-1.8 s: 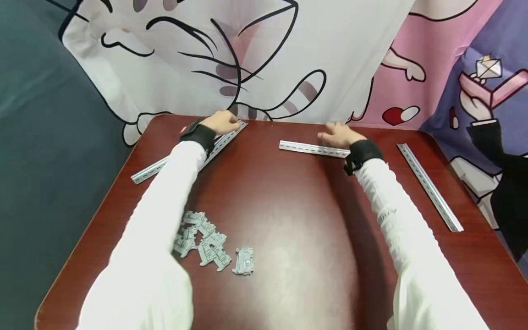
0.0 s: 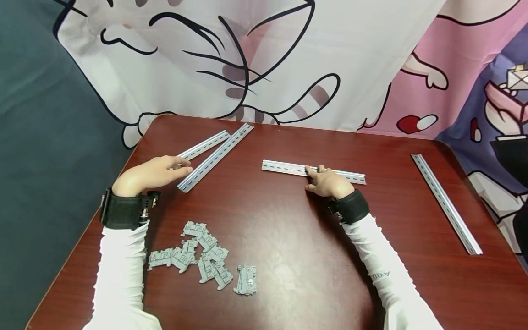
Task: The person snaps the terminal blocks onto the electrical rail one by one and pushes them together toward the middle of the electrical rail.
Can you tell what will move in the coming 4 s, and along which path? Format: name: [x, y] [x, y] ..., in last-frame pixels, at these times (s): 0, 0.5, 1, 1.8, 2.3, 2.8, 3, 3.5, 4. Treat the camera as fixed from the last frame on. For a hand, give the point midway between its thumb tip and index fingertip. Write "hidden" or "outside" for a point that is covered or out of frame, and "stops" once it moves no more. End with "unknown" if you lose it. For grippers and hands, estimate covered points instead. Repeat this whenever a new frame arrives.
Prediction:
slotted metal DIN rail: [314, 172] [302, 177] [294, 180] [288, 186] [287, 186] [287, 186] [286, 185] [286, 185] [289, 189]
gray terminal block: [247, 280] [247, 280] [247, 280] [247, 280] [247, 280] [245, 276] [242, 273] [246, 230] [262, 188]
left hand: [184, 168] [189, 169] [193, 170] [197, 170] [208, 176] [228, 182] [230, 184] [228, 187] [232, 196]
right hand: [300, 177] [290, 183] [282, 186] [278, 191] [260, 210] [238, 278] [235, 276] [240, 233] [256, 193]

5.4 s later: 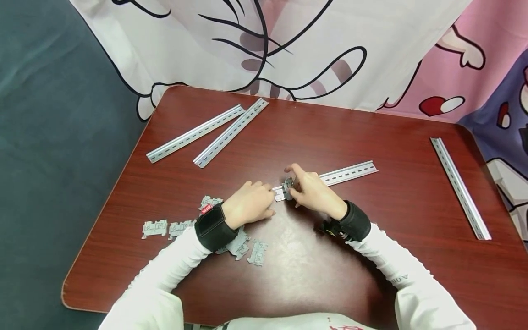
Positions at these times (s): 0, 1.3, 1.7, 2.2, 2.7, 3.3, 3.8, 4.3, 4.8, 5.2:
gray terminal block: [287, 189] [282, 186] [284, 177] [285, 183] stops
gray terminal block: [257, 253] [257, 253] [260, 254] [265, 239] [270, 213] [298, 180] stops
left hand: [264, 211] [265, 217] [254, 247] [254, 236] [258, 215] [273, 188] [267, 204] [267, 204] [264, 204] [255, 206]
right hand: [280, 182] [280, 193] [280, 185] [281, 186] [282, 204] [294, 188] stops

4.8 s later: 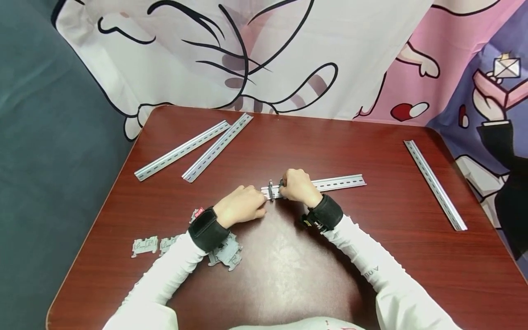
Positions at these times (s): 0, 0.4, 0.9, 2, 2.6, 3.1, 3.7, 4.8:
gray terminal block: [229, 250] [229, 250] [229, 250] [242, 220] [274, 194] [286, 183] [323, 178] [335, 181]
left hand: [253, 210] [244, 213] [225, 226] [234, 224] [267, 197] [280, 186] [270, 196] [266, 216]
right hand: [280, 190] [280, 190] [281, 191] [281, 186] [276, 189] [281, 188] [317, 180] [332, 180]

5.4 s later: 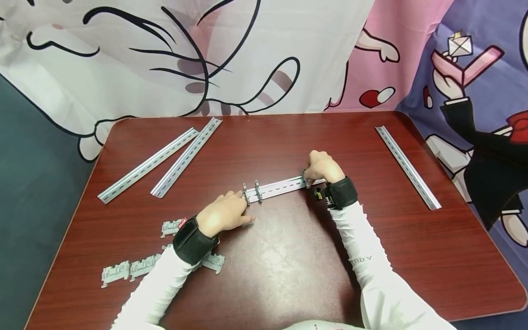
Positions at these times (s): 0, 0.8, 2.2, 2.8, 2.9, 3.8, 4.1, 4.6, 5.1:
gray terminal block: [258, 192] [259, 192] [256, 190] [262, 187] [264, 186] [277, 183] [282, 182] [287, 183] [290, 182]
gray terminal block: [306, 179] [300, 180] [294, 181] stops
right hand: [304, 177] [298, 182] [253, 194] [260, 192] [261, 191] [275, 186] [278, 184] [282, 183] [285, 181]

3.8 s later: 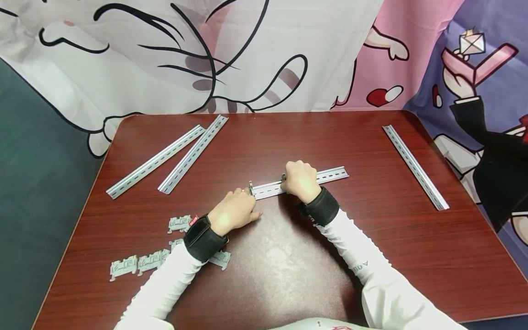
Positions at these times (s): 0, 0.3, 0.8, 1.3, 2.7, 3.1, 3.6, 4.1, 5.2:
gray terminal block: [251, 189] [251, 189] [251, 189] [251, 189] [262, 185] [273, 183] [283, 181] [289, 180] [294, 181]
gray terminal block: [284, 182] [289, 181] [293, 181] [296, 180] [298, 181] hidden hidden hidden [296, 180]
left hand: [248, 215] [249, 215] [249, 215] [249, 214] [248, 215] [249, 212] [249, 212] [249, 211] [242, 207]
right hand: [281, 184] [285, 182] [289, 181] [292, 179] [257, 191] [270, 188] [279, 185] [283, 183] [292, 179]

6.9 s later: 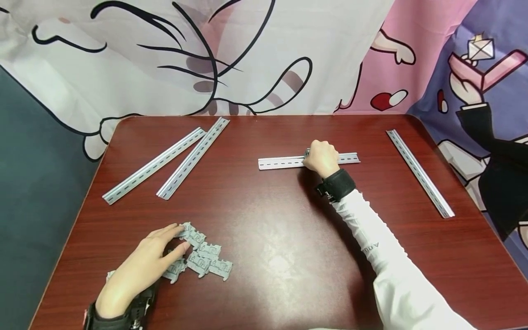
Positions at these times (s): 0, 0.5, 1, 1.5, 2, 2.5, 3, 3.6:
slotted metal DIN rail: [309, 161] [311, 146] [309, 135] [309, 128] [308, 123] stops
slotted metal DIN rail: [420, 172] [420, 172] [420, 172] [420, 172] [420, 172] [420, 172] [420, 174] [397, 175]
gray terminal block: [307, 155] hidden hidden hidden hidden [306, 120] stops
gray terminal block: [309, 153] hidden hidden hidden hidden [308, 120] stops
right hand: [305, 159] [304, 144] [302, 132] [301, 124] [301, 117] [361, 124] [373, 143] [346, 152]

